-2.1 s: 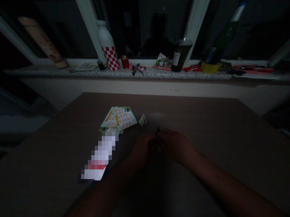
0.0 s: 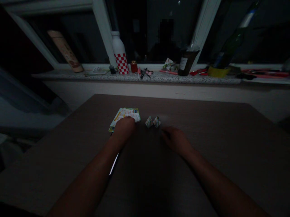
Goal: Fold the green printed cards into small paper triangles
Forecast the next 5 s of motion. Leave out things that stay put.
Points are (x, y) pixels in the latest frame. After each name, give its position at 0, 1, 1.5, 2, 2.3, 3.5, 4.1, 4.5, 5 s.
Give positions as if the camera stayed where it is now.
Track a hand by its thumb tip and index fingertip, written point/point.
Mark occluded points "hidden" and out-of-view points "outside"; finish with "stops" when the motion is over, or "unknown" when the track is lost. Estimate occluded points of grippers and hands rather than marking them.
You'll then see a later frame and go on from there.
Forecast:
green printed card: (130, 115) (181, 143) (174, 149) (175, 149) (175, 150) (174, 150) (172, 151) (169, 151) (168, 151)
left hand: (133, 124)/(132, 125) (176, 142)/(175, 140) (169, 144)/(168, 146) (169, 145)/(168, 146) (169, 144)/(168, 146) (169, 145)/(168, 146) (167, 144)/(167, 146) (164, 144)/(164, 146) (163, 144)/(163, 147)
right hand: (163, 133)/(161, 134) (181, 144)/(177, 136) (177, 149)/(176, 141) (179, 147)/(179, 140) (179, 146)/(179, 140) (178, 148)/(179, 140) (178, 148)/(180, 141) (179, 146)/(181, 142) (175, 149)/(173, 144)

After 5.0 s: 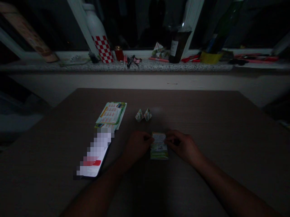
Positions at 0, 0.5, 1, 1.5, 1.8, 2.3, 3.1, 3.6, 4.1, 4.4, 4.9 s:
green printed card: (159, 146) (159, 146) (160, 146) (159, 146) (162, 136) (163, 133) (163, 140) (163, 142) (161, 141) (169, 136) (165, 139)
left hand: (154, 138)/(155, 141) (154, 138)/(154, 141) (153, 139)/(154, 141) (154, 138)/(154, 141) (155, 132)/(154, 134) (156, 140)/(155, 130) (162, 144)/(162, 145) (162, 144)/(162, 145) (154, 138)/(154, 139) (146, 134)/(147, 132) (161, 142)/(161, 143)
right hand: (167, 143)/(165, 138) (168, 149)/(166, 139) (170, 154)/(166, 136) (169, 154)/(167, 129) (171, 140)/(170, 136) (174, 140)/(172, 139) (168, 148)/(165, 146) (167, 149)/(164, 148) (169, 150)/(165, 150) (176, 144)/(174, 144) (171, 144)/(169, 141)

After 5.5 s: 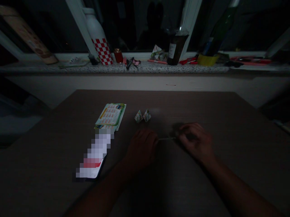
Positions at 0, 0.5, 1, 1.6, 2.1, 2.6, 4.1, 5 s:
left hand: (156, 141)/(158, 142) (159, 142)/(161, 141) (161, 145)/(164, 140) (159, 142)/(159, 142) (159, 141)/(158, 143) (159, 142)/(158, 144) (156, 143)/(155, 145) (163, 147)/(163, 150)
right hand: (180, 135)/(183, 139) (169, 141)/(166, 140) (170, 142)/(164, 137) (166, 145)/(162, 142) (165, 146)/(161, 144) (165, 147)/(161, 144) (166, 149)/(164, 149) (174, 142)/(174, 143)

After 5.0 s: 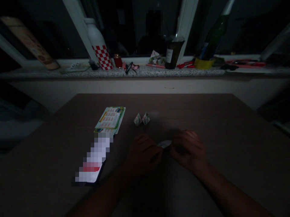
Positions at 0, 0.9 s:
left hand: (161, 150)/(161, 153) (152, 140)/(152, 141)
right hand: (172, 145)/(172, 147) (171, 139)/(171, 137)

